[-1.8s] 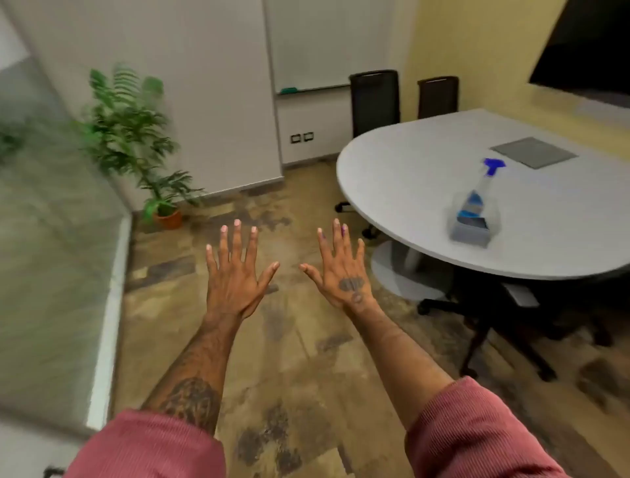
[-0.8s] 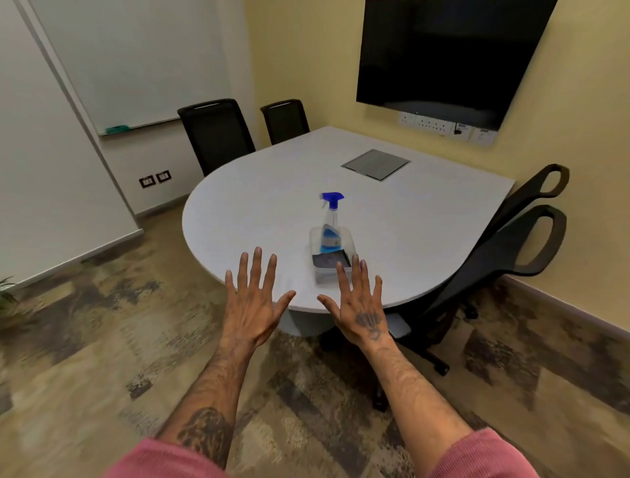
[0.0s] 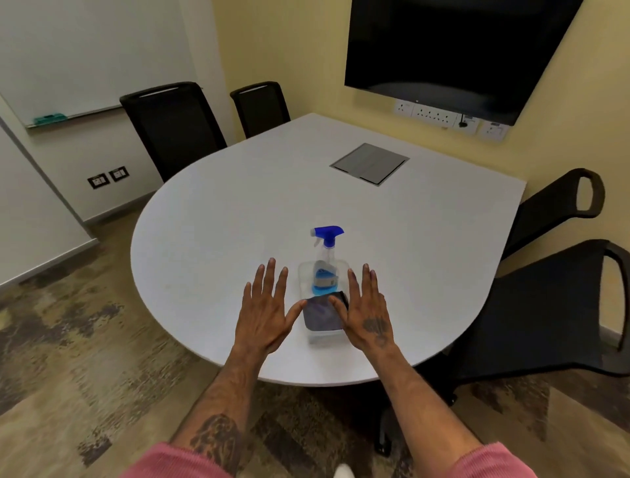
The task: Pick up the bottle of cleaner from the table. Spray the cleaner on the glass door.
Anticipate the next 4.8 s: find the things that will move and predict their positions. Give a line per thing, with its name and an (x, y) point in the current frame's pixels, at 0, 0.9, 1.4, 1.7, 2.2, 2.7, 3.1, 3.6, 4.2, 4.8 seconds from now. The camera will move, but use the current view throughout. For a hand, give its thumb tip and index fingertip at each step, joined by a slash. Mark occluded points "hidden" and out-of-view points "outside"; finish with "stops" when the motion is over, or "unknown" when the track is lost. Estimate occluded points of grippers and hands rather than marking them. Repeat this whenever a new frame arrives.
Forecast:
clear spray bottle with blue nozzle: (325, 264) (326, 264) (320, 248) (286, 236) (136, 271) outside hidden hidden hidden hidden
left hand: (302, 301)/(281, 264) (327, 271)/(313, 257) (318, 258)/(307, 247) (282, 251)/(273, 239) (137, 296)/(123, 279) outside unknown
right hand: (332, 298)/(353, 269) (328, 254)/(332, 242) (319, 229)/(320, 222) (282, 213)/(283, 202) (104, 245)/(95, 230) outside unknown

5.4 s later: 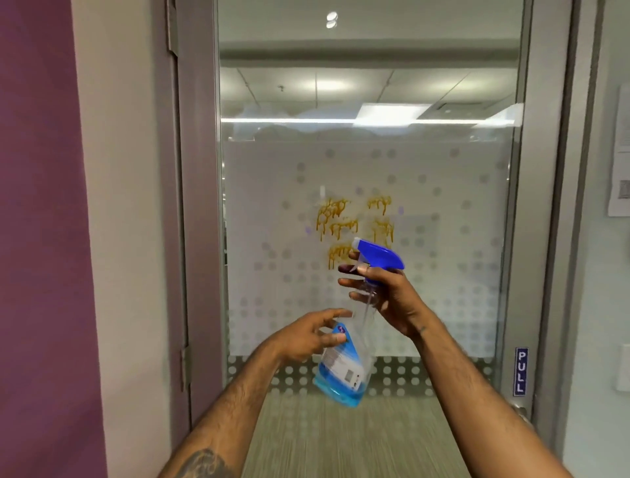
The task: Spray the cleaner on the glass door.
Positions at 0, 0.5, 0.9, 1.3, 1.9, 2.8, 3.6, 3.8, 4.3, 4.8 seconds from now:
clear spray bottle with blue nozzle: (357, 329) (353, 297) (351, 294) (356, 286) (354, 287) (404, 295) (406, 307) (410, 322) (437, 380) (599, 474)
left hand: (345, 334)/(353, 312) (343, 302)/(353, 287) (328, 283)/(330, 266) (291, 214)/(282, 190) (288, 215)/(280, 191) (288, 216)/(279, 191) (288, 215)/(278, 192) (302, 238)/(286, 214) (418, 343)/(421, 332) outside/(599, 462)
right hand: (359, 267)/(349, 255) (339, 240)/(336, 239) (344, 235)/(343, 237) (335, 228)/(343, 244) (337, 226)/(343, 246) (396, 225)/(399, 242) (393, 239)/(399, 244) (392, 254)/(399, 256) (418, 314)/(418, 306) (567, 377)/(562, 363)

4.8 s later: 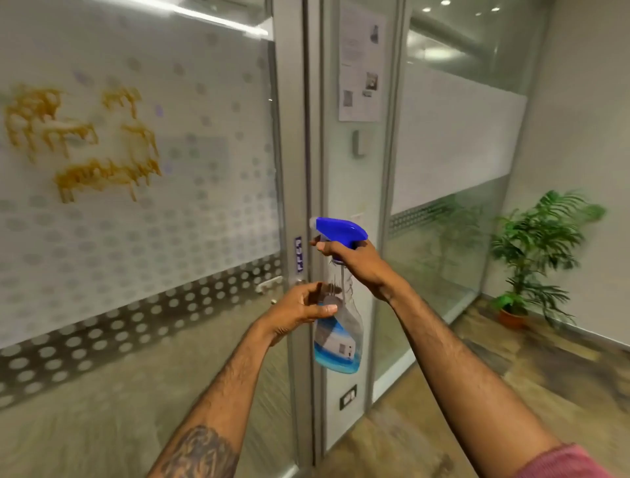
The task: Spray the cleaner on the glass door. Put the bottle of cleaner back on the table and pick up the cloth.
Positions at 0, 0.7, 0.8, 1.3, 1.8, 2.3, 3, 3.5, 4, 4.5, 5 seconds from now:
clear spray bottle with blue nozzle: (339, 301) (595, 340) outside outside outside hidden hidden hidden hidden hidden hidden
left hand: (336, 309)/(339, 293) (596, 357)/(585, 331) outside outside outside unknown
right hand: (318, 243)/(316, 235) (601, 291)/(598, 298) outside outside outside unknown

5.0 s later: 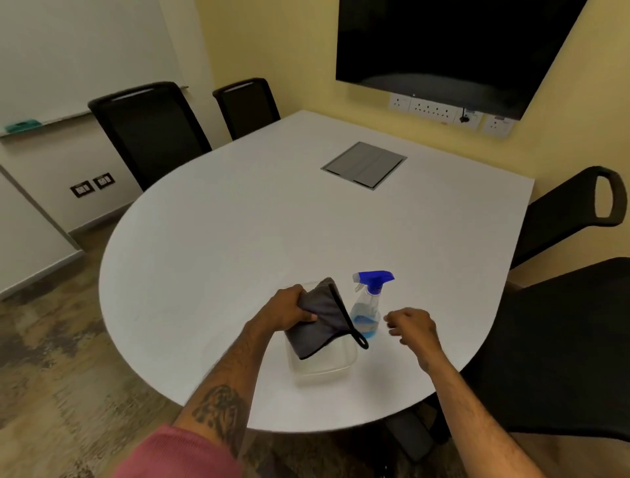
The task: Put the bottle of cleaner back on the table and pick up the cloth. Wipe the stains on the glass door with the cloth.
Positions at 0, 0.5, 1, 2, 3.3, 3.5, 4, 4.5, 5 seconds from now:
folded gray cloth with black loop: (319, 318) (306, 326) outside hidden hidden hidden hidden hidden hidden
left hand: (316, 318)/(306, 303) (302, 331)/(290, 308) outside/(81, 464) unknown
right hand: (387, 318)/(387, 320) (312, 318)/(319, 300) (166, 439)/(158, 402) unknown

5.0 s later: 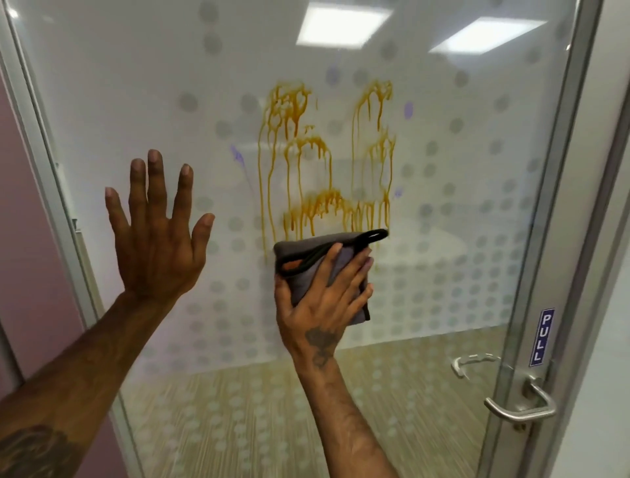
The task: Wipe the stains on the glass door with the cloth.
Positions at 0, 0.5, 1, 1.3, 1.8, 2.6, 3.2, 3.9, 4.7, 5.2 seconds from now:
folded gray cloth with black loop: (322, 280) (371, 254) (396, 252) (373, 228) (408, 178) (291, 119) (264, 121) (299, 205) (265, 296) (368, 271)
left hand: (206, 213)/(175, 166) (213, 237)/(186, 191) (223, 248)/(197, 205) (231, 250)/(204, 205) (243, 255)/(218, 212) (210, 214)/(177, 166) (211, 214)/(179, 166) (209, 213)/(179, 165) (206, 211)/(177, 165) (203, 212)/(174, 166)
right hand: (283, 271)/(341, 244) (343, 231)/(400, 216) (376, 236)/(423, 220) (333, 228)/(385, 190) (381, 159)/(434, 130) (245, 126)/(272, 62) (215, 136)/(235, 67) (259, 208)/(289, 152) (224, 311)/(242, 263) (351, 245)/(401, 239)

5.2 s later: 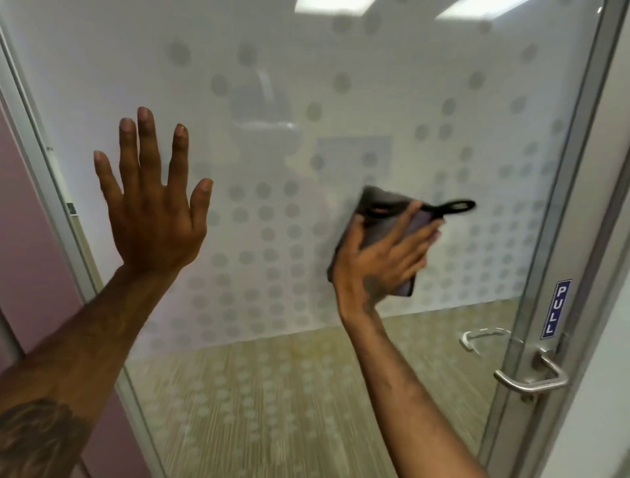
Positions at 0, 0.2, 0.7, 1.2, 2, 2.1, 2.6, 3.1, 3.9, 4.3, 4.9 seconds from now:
folded gray cloth with black loop: (379, 241) (347, 252) (412, 155) (447, 137) (371, 11) outside (235, 118) (311, 235) (309, 292) (310, 348) (506, 474)
left hand: (202, 179)/(168, 125) (202, 180)/(169, 126) (204, 182)/(169, 128) (206, 180)/(171, 127) (209, 180)/(174, 124) (208, 180)/(173, 124) (196, 178)/(159, 132) (193, 180)/(161, 131) (203, 180)/(163, 132) (238, 331)/(268, 312) (495, 449)/(474, 409)
right hand: (361, 213)/(414, 206) (309, 267)/(347, 217) (385, 127)/(447, 107) (435, 101)/(497, 87) outside outside (194, 163)/(189, 86) (280, 267)/(267, 216) (281, 303)/(301, 265) (275, 330)/(323, 280) (552, 439)/(506, 415)

